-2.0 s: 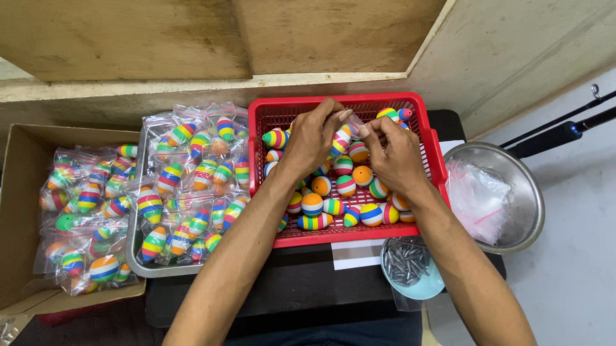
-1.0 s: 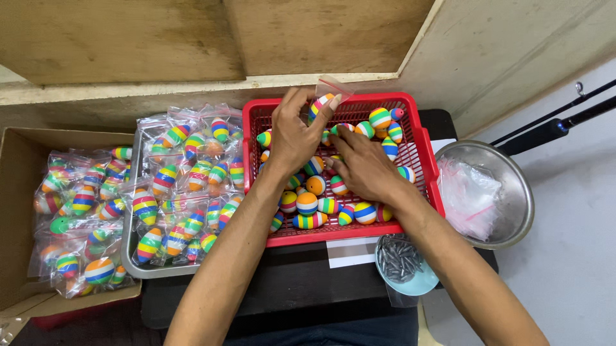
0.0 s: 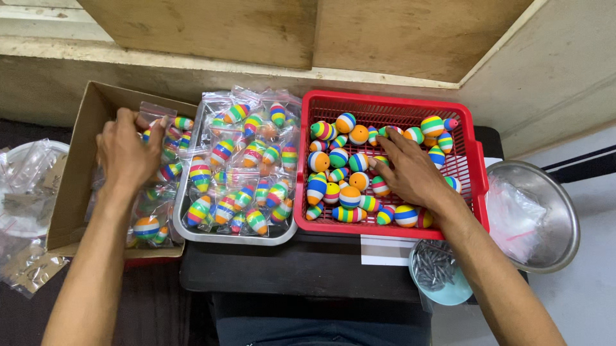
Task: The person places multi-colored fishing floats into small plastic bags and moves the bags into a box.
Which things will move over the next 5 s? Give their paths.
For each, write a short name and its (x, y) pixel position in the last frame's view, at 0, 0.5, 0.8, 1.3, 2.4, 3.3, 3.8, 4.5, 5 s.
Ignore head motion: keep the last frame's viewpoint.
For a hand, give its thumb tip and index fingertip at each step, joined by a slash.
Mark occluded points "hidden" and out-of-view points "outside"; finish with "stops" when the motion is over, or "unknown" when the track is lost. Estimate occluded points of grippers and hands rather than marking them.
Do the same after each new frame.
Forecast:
striped float in a small zip bag: (152, 127) (157, 131) (160, 133) (165, 137) stops
small clear zip bag: hidden hidden hidden hidden hidden (502, 197) (526, 191) (420, 125) (402, 135)
left hand: (163, 120)/(143, 128) (172, 126)/(149, 130) (164, 105)/(148, 122) (323, 114)/(311, 114) (388, 127)/(380, 125) (389, 128)/(379, 128) (390, 127)/(379, 129) (414, 110)/(403, 121) (399, 128)/(402, 129)
right hand: (374, 163)/(378, 137) (372, 161)/(378, 137) (373, 163)/(378, 138) (376, 160)/(378, 139) (392, 143)/(392, 134) (513, 206)/(506, 187) (531, 191)/(530, 187) (425, 133)/(426, 123) (410, 131)/(409, 123)

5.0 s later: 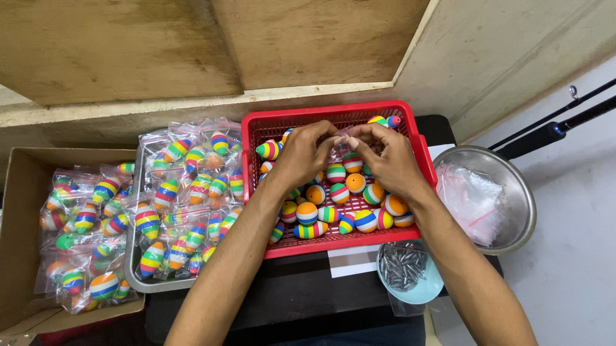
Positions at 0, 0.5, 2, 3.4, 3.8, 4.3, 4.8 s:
left hand: (338, 139)/(341, 138) (335, 142)/(339, 147) (338, 137)/(335, 148) (360, 162)/(349, 133) (352, 151)/(345, 129) (347, 148)/(342, 122) (343, 149)/(342, 122)
right hand: (348, 139)/(346, 132) (353, 141)/(349, 138) (357, 133)/(362, 149) (389, 131)/(346, 140) (412, 118)/(365, 127) (398, 165)/(389, 166) (387, 171)/(381, 151)

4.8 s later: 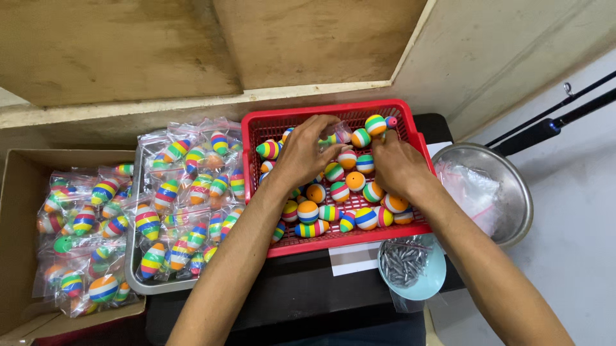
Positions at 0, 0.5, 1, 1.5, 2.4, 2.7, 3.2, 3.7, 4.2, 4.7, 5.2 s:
small clear zip bag: (336, 136) (338, 135) (336, 136) (334, 137) (336, 142) (342, 147) (339, 144) (338, 142) (338, 142) (339, 142) (342, 147)
blue, green and yellow striped float: hidden (371, 127) (356, 125) (345, 131) (334, 150) (342, 155) (337, 149) (337, 146) (337, 147) (337, 147) (341, 153)
left hand: (343, 147)/(341, 121) (344, 147)/(342, 120) (347, 145)/(343, 119) (347, 147)/(343, 121) (348, 159)/(346, 119) (348, 141)/(349, 128) (342, 129)/(344, 131) stops
right hand: (386, 169)/(379, 149) (367, 138)/(372, 117) (361, 122)/(371, 109) (351, 129)/(360, 118) (345, 137)/(339, 139) (355, 133)/(347, 135) (353, 134)/(350, 131) (358, 131)/(358, 121) (356, 132)/(357, 122) (356, 134)/(357, 125) (352, 134)/(351, 136)

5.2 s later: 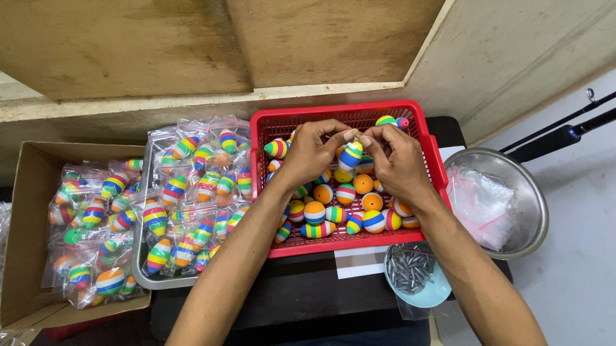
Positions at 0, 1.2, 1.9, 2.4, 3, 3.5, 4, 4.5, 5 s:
small clear zip bag: (351, 149) (347, 150) (346, 147) (341, 128) (336, 123) (187, 170) (82, 183) (96, 185) (90, 187)
blue, green and yellow striped float: (350, 155) (346, 157) (344, 153) (337, 134) (332, 129) (186, 177) (81, 188) (96, 189) (90, 191)
left hand: (351, 130)/(359, 132) (350, 128)/(353, 137) (348, 129)/(344, 135) (335, 115)/(330, 122) (323, 104)/(324, 109) (166, 150)/(173, 149) (64, 170)/(58, 168) (91, 175)/(75, 182) (118, 142)/(108, 154)
right hand: (363, 136)/(361, 138) (357, 141)/(359, 142) (357, 140)/(366, 153) (351, 149)/(353, 134) (322, 177)/(318, 153) (328, 178)/(328, 153) (330, 177)/(331, 157) stops

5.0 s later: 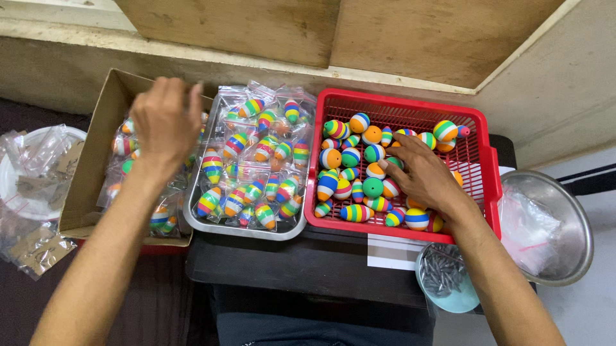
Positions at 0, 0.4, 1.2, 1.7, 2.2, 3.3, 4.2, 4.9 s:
small clear zip bag: hidden hidden hidden hidden hidden (525, 176) (416, 140) (419, 139)
left hand: (197, 86)/(187, 95) (352, 133)/(352, 128) (382, 145)/(382, 138) (373, 135)/(372, 125) (397, 142)/(381, 132) (408, 146)/(399, 142) (405, 141)/(402, 142) (409, 131)/(411, 137)
right hand: (380, 162)/(384, 150) (388, 158)/(385, 147) (408, 140)/(406, 125) (505, 142)/(499, 139) (537, 217)/(532, 205) (531, 190)/(524, 179) (425, 132)/(423, 122) (434, 133)/(431, 129)

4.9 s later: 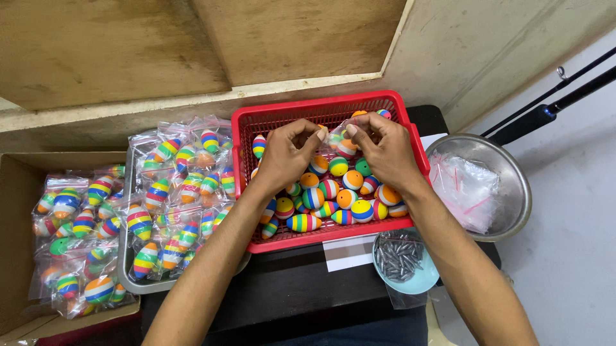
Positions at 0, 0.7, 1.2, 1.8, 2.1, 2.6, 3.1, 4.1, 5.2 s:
small clear zip bag: (334, 137) (330, 138) (333, 143) (333, 150) (336, 146) (341, 135) (325, 145) (316, 139) (320, 145)
left hand: (321, 132)/(325, 137) (308, 121)/(312, 129) (320, 133)/(323, 130) (328, 143)/(328, 144) (328, 139)/(330, 147) (324, 131)/(325, 148) (347, 153)/(331, 124) (331, 150)/(324, 124) (324, 158)/(327, 131)
right hand: (347, 127)/(344, 123) (347, 133)/(342, 131) (345, 133)/(342, 128) (346, 135)/(344, 134) (346, 129)/(350, 143) (376, 107)/(364, 111) (368, 132)/(329, 146) (362, 144)/(356, 154) (367, 170)/(367, 156)

